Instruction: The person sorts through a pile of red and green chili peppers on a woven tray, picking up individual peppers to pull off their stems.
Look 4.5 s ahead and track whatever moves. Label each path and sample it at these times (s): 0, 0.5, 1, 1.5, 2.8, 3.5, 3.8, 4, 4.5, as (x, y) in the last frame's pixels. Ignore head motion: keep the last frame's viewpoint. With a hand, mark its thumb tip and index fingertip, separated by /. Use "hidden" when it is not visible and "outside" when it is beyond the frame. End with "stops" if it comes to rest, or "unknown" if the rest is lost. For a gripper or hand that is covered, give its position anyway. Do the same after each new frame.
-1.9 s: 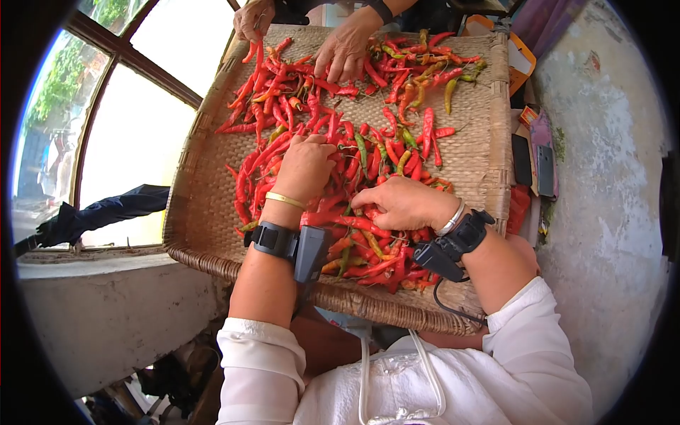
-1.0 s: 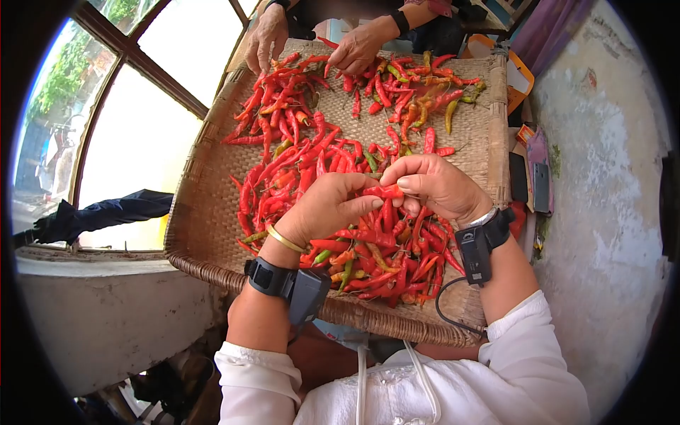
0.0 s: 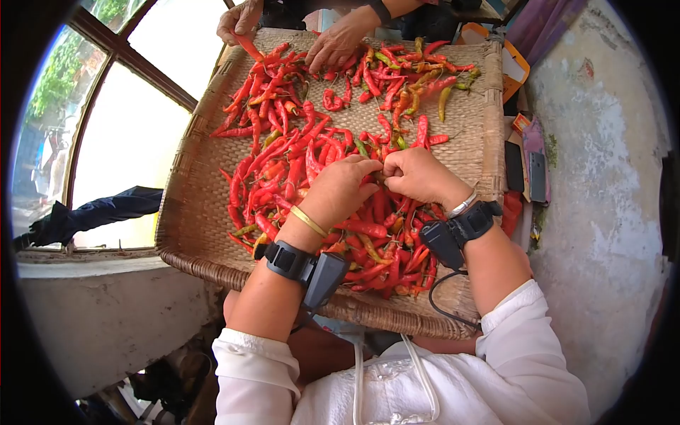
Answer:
yellow-green chili pepper: (379, 170) (375, 162) (339, 78) hidden hidden hidden hidden hidden hidden
red chili pepper: hidden hidden hidden (372, 140) (334, 88) (334, 88) hidden hidden hidden
long red chili pepper: hidden hidden hidden hidden hidden (391, 165) (379, 156) (323, 105) (327, 101)
left hand: (372, 187)/(376, 172) (360, 164)/(356, 174) (336, 122)/(323, 91) (359, 162)/(354, 176) (350, 167)/(340, 142) (390, 204)/(386, 182) (378, 181)/(369, 191) (312, 118)/(309, 108) (322, 157)/(316, 143)
right hand: (392, 182)/(391, 177) (375, 199)/(372, 184) (372, 196)/(375, 184) (404, 120)/(394, 131) (419, 190)/(407, 183) (389, 168)/(390, 165) (400, 140)/(391, 143) (394, 141)/(388, 144) (374, 168)/(370, 167)

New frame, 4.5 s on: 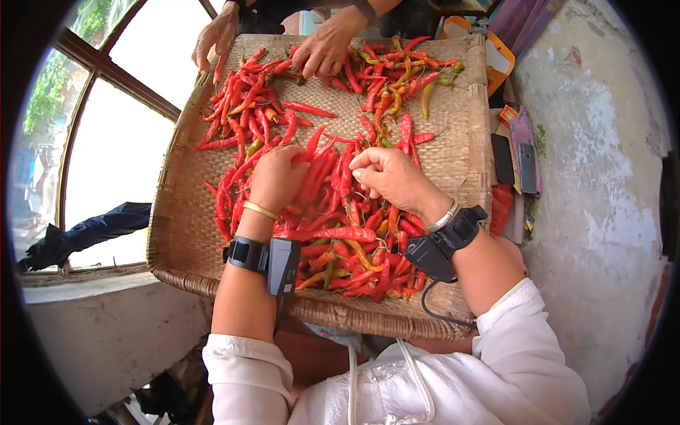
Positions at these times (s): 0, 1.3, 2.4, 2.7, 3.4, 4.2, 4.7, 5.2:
red chili pepper: hidden (367, 175) (314, 139) hidden hidden hidden hidden hidden
red chili pepper: hidden hidden (335, 183) (361, 166) (313, 135) stops
slender orange-red chili pepper: hidden hidden hidden hidden hidden (368, 146) (326, 132) (326, 132)
left hand: (304, 164)/(297, 151) (364, 201)/(382, 194) (278, 133)/(285, 125) (345, 172)/(344, 167) (356, 186)/(351, 170) (366, 172)/(368, 178) (355, 189)/(356, 169) (376, 188)/(371, 178)
right hand: (356, 174)/(352, 173) (361, 145)/(347, 150) (356, 166)/(356, 172) (370, 148)/(363, 153) (372, 177)/(372, 165) (394, 121)/(386, 127) (374, 192)/(366, 173) (375, 157)/(363, 142)

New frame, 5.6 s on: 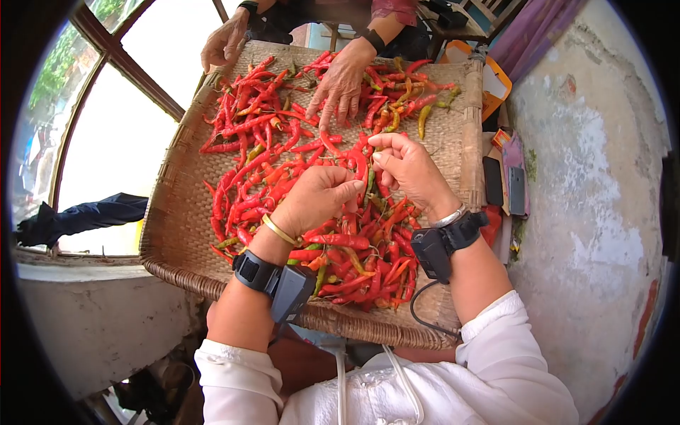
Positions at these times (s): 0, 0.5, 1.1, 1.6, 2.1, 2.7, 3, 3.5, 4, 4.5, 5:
red chili pepper: hidden hidden (359, 185) (366, 179) (313, 110) stops
small yellow-green chili pepper: hidden hidden hidden hidden hidden (364, 176) (300, 112) hidden hidden hidden hidden
red chili pepper: hidden hidden hidden hidden hidden hidden hidden (358, 181) (337, 164) hidden hidden
left hand: (362, 185)/(356, 200) (350, 188)/(346, 167) (347, 207)/(353, 205) (365, 184)/(360, 176) (326, 144)/(327, 133) (368, 190)/(367, 185) (314, 133)/(316, 127) (347, 191)/(347, 174) (330, 153)/(331, 154) (348, 207)/(346, 187) (351, 208)/(352, 189)
right hand: (375, 157)/(368, 150) (378, 169)/(384, 152) (363, 182)/(372, 174) (363, 163)/(366, 167) (373, 206)/(370, 195) (370, 164)/(362, 164) (361, 180)/(358, 170) (370, 191)/(369, 184) (375, 154)/(377, 160) (378, 195)/(368, 192) (390, 192)/(385, 183)

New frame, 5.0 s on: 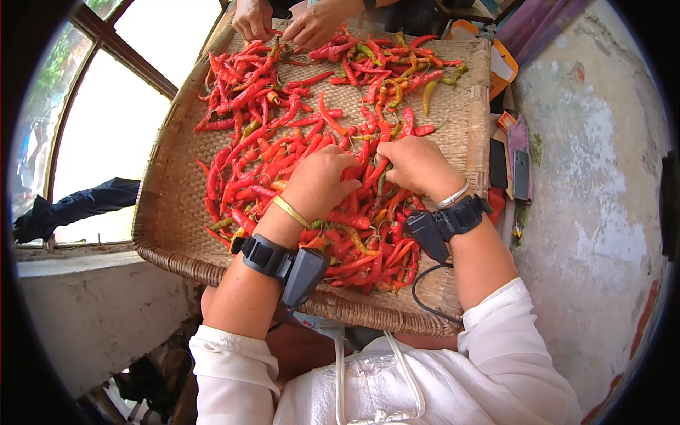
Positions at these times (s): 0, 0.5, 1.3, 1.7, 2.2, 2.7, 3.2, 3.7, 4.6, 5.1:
red chili pepper: (373, 175) (367, 140) hidden hidden hidden hidden hidden hidden hidden hidden
plump red chili pepper: hidden hidden (339, 174) (369, 149) hidden hidden hidden hidden hidden hidden
thick red chili pepper: hidden hidden hidden hidden hidden (362, 206) (325, 108) (343, 140) (396, 169) (305, 74)
left hand: (352, 185)/(353, 165) (348, 163)/(346, 170) (338, 160)/(338, 156) (365, 176)/(364, 179) (333, 164)/(331, 143) (352, 212)/(351, 203) (319, 133)/(314, 141) (326, 162)/(322, 160) (382, 193)/(381, 179) (344, 159)/(345, 142)
right hand: (393, 169)/(388, 159) (394, 148)/(393, 122) (357, 188)/(355, 179) (371, 148)/(364, 158) (360, 227)/(353, 206) (371, 207)/(369, 199) (379, 189)/(379, 172) (393, 192)/(399, 171) (407, 141)/(404, 143) (363, 246)/(350, 223)

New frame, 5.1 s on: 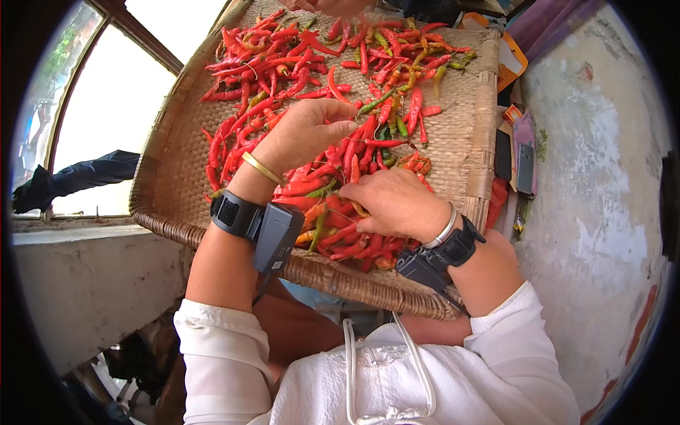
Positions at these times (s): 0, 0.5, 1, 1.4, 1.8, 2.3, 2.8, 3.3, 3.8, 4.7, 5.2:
yellowish chili pepper: (359, 208) (381, 151) (301, 44) (269, 27) hidden hidden hidden hidden hidden hidden hidden
orange chili pepper: hidden hidden (316, 196) (335, 200) (399, 128) (410, 120) (372, 141) (332, 48) hidden hidden hidden
red chili pepper: hidden hidden hidden hidden (360, 161) (318, 62) (321, 74) stops
curved green chili pepper: hidden hidden hidden hidden hidden hidden hidden hidden (332, 175) (249, 64) (249, 64)
left hand: (351, 126)/(353, 112) (369, 170)/(368, 170) (322, 62)/(329, 70) (302, 57)/(303, 54) (380, 134)/(373, 156) (329, 78)/(331, 80) (377, 142)/(373, 147) (318, 74)/(312, 66) (324, 159)/(326, 155) (323, 135)/(327, 121) (341, 159)/(341, 152)
right hand: (365, 217)/(353, 194) (390, 144)/(383, 147) (337, 204)/(339, 179) (357, 205)/(360, 193) (402, 125)/(393, 124) (408, 124)/(400, 127) (372, 177)/(379, 184) (365, 190)/(362, 172) (345, 186)/(348, 178) (367, 141)/(364, 144) (350, 163)/(352, 143)

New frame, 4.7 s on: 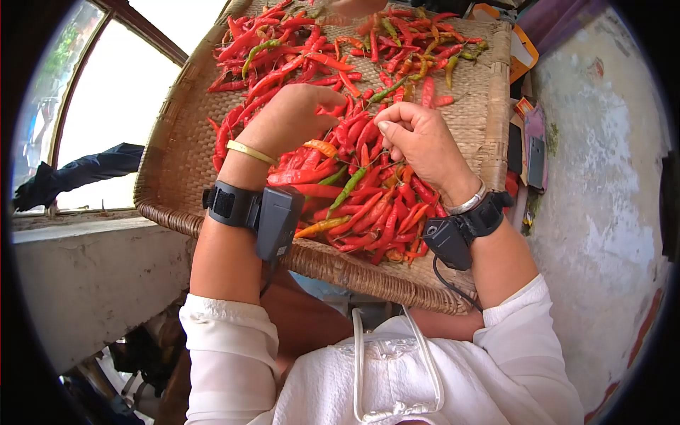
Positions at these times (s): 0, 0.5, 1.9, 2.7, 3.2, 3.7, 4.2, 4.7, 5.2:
long red chili pepper: hidden hidden hidden (389, 103) (350, 31) (354, 30) hidden hidden hidden
left hand: (333, 118)/(337, 105) (353, 143)/(353, 135) (346, 85)/(339, 80) (375, 127)/(368, 135) (351, 130)/(349, 122) (354, 127)/(340, 124) (378, 142)/(339, 157) unknown
right hand: (380, 124)/(377, 127) (362, 146)/(364, 126) (369, 136)/(367, 109) (411, 74)/(404, 75) (368, 147)/(365, 142) (371, 137)/(377, 137) (380, 106)/(385, 112) (388, 90)/(379, 89) (363, 151)/(363, 133)

